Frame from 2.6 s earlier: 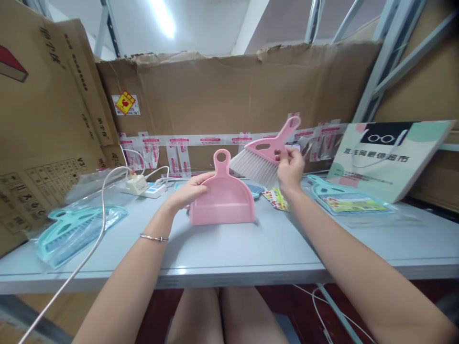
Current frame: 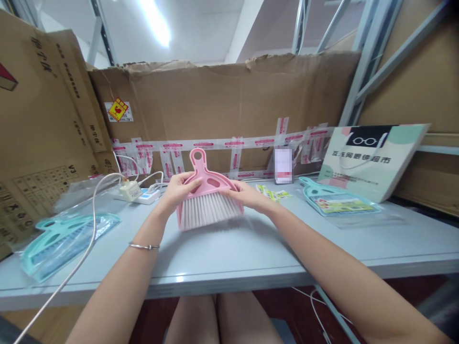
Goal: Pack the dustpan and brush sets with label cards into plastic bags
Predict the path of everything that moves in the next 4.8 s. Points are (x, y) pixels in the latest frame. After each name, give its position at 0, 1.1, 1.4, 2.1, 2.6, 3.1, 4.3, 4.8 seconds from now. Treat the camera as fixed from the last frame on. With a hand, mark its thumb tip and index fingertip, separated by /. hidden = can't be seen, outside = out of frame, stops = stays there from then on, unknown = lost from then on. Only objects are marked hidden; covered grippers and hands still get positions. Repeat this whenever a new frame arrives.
pink dustpan: (207, 189) (214, 185) (215, 186) (211, 179) (215, 176) (209, 173) (216, 171) (221, 174)
pink brush with white bristles: (207, 192) (214, 187) (215, 187) (211, 181) (215, 179) (210, 176) (217, 174) (222, 177)
yellow-green label card: (268, 193) (269, 199) (269, 199) (215, 188) (219, 190) (229, 178) (218, 182) (220, 184)
left hand: (207, 181)/(202, 188) (207, 190)/(206, 185) (208, 191)/(207, 186) (212, 184)/(210, 182) (216, 192)/(213, 179) (203, 172)/(206, 175) (211, 189)/(209, 176) (202, 178)/(196, 170)
right hand: (218, 189)/(216, 189) (268, 197)/(275, 193) (268, 198)/(274, 196) (222, 181)/(233, 171) (229, 177)/(239, 174) (233, 170)/(244, 170) (220, 184)/(222, 178) (225, 181)/(227, 177)

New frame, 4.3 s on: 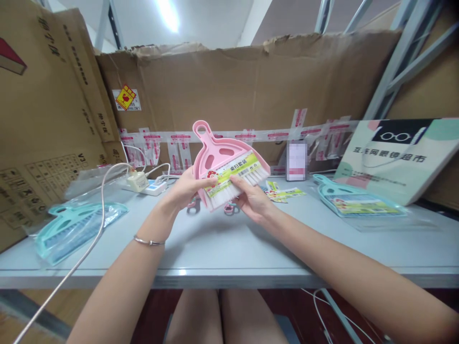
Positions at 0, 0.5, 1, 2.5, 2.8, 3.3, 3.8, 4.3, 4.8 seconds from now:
pink dustpan: (226, 163) (231, 167) (224, 176) (249, 194) (271, 248) (260, 211) (240, 192) (236, 189) (233, 178)
pink brush with white bristles: (227, 166) (231, 170) (226, 178) (252, 196) (278, 252) (261, 214) (241, 196) (237, 193) (234, 181)
yellow-green label card: (232, 174) (235, 177) (231, 182) (264, 195) (286, 250) (268, 217) (245, 203) (241, 199) (239, 186)
clear plastic bag: hidden (85, 183) (86, 173) (200, 184) (230, 190) (228, 165) (228, 155) (232, 171) (227, 164)
left hand: (221, 182)/(218, 168) (210, 170)/(204, 162) (88, 169)/(79, 170) (190, 184)/(191, 189) (200, 194)/(200, 200) (220, 197)/(220, 206) (219, 184)/(219, 190) (224, 192)/(225, 197) (196, 150)/(214, 159)
right hand: (230, 177)/(231, 171) (235, 174)/(237, 171) (232, 177)/(233, 172) (263, 189)/(261, 181) (284, 240)/(277, 229) (269, 212)/(271, 200) (248, 196)/(251, 187) (241, 195)/(244, 186) (241, 183)/(246, 175)

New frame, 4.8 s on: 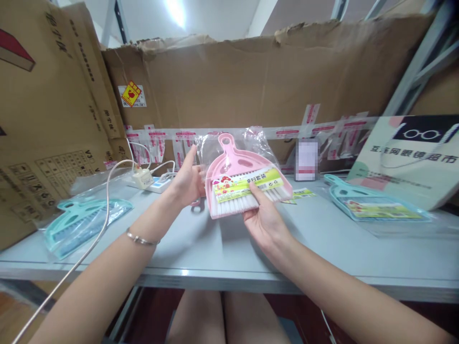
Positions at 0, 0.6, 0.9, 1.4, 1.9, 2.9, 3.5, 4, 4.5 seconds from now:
pink dustpan: (240, 177) (238, 174) (230, 174) (226, 178) (230, 187) (228, 186) (232, 188) (230, 182) (232, 178)
pink brush with white bristles: (241, 180) (238, 177) (230, 176) (226, 180) (231, 190) (228, 187) (232, 190) (230, 183) (232, 179)
yellow-green label card: (246, 185) (241, 182) (233, 182) (228, 190) (230, 191) (231, 198) (231, 193) (229, 187) (231, 184)
clear plastic bag: (235, 162) (232, 166) (227, 166) (226, 172) (229, 183) (229, 189) (230, 187) stops
left hand: (201, 147)/(220, 157) (231, 189)/(230, 172) (225, 189)/(223, 173) (215, 193)/(220, 176) (222, 205)/(226, 187) (216, 204)/(220, 190) (222, 209)/(225, 189) (219, 197)/(217, 196) (223, 207)/(214, 167)
right hand: (249, 182)/(253, 173) (243, 178)/(243, 173) (252, 174)/(248, 176) (247, 187)/(251, 190) (247, 189)/(246, 190) (251, 196)/(252, 192) (247, 190)/(250, 189) (247, 200)/(243, 190) (251, 195)/(251, 193)

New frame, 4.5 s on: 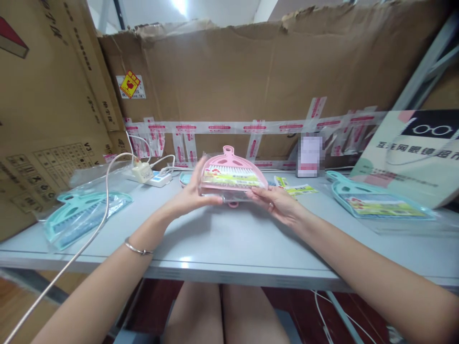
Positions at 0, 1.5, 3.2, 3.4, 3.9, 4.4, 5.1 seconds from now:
pink dustpan: (232, 172) (230, 174) (382, 191) (370, 193) (377, 193) stops
pink brush with white bristles: (232, 173) (230, 175) (384, 192) (371, 194) (379, 194) stops
yellow-green label card: (231, 178) (228, 193) (392, 201) (382, 203) (389, 204) stops
clear plastic bag: (230, 180) (229, 179) (390, 197) (378, 200) (389, 203) stops
teal dustpan: (186, 178) (186, 178) (186, 178) (186, 178) (202, 178) (229, 183) (228, 180)
left hand: (222, 201)/(213, 161) (212, 196)/(212, 189) (203, 166)/(204, 177) (190, 162)/(195, 171) (192, 182)/(189, 187) (180, 160)/(182, 164) (218, 166)/(219, 159)
right hand: (251, 190)/(250, 188) (245, 191)/(249, 182) (399, 191)/(416, 196) (395, 193)/(402, 191) (387, 155)/(390, 143) (264, 142)/(253, 153) (243, 175)/(241, 167)

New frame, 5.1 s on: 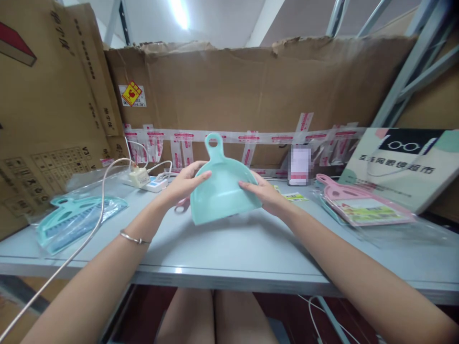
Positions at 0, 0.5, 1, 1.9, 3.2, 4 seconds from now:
teal dustpan: (222, 187) (206, 197) (210, 197) (214, 195) (226, 194) (229, 178)
teal brush with blue bristles: (243, 192) (243, 192) (244, 192) (229, 193) (225, 197) (227, 182)
left hand: (213, 174)/(215, 167) (206, 175)/(207, 175) (212, 177)/(214, 175) (220, 176)/(224, 170) (225, 177)/(227, 184) (214, 170)/(211, 177)
right hand: (237, 182)/(236, 175) (241, 203)/(235, 195) (246, 195)/(242, 195) (238, 174)/(236, 173) (228, 178)/(228, 182) (291, 191)/(288, 186)

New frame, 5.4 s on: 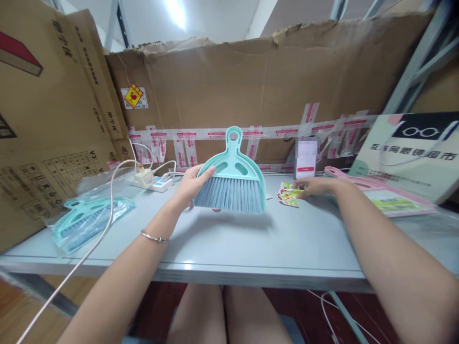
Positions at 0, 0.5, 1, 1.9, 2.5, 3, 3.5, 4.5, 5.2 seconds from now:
teal dustpan: (232, 178) (230, 177) (225, 174) (235, 177) (226, 172) (224, 158) (237, 166) (259, 158) (236, 177)
teal brush with blue bristles: (231, 180) (229, 179) (224, 176) (235, 180) (227, 175) (225, 162) (238, 169) (260, 161) (239, 179)
yellow-green label card: hidden (284, 175) (241, 186) (231, 190) (231, 182) (231, 166) (250, 166) (286, 148) (248, 171)
clear plastic bag: hidden hidden (95, 184) (95, 184) (95, 184) (95, 184) (95, 184) (183, 187) (199, 185)
left hand: (216, 168)/(214, 174) (216, 167)/(213, 175) (215, 167)/(214, 173) (227, 181)/(223, 173) (220, 172)/(213, 169) (213, 162)/(206, 162) (133, 141)/(124, 136) (161, 181)/(175, 174) (193, 192)/(192, 186)

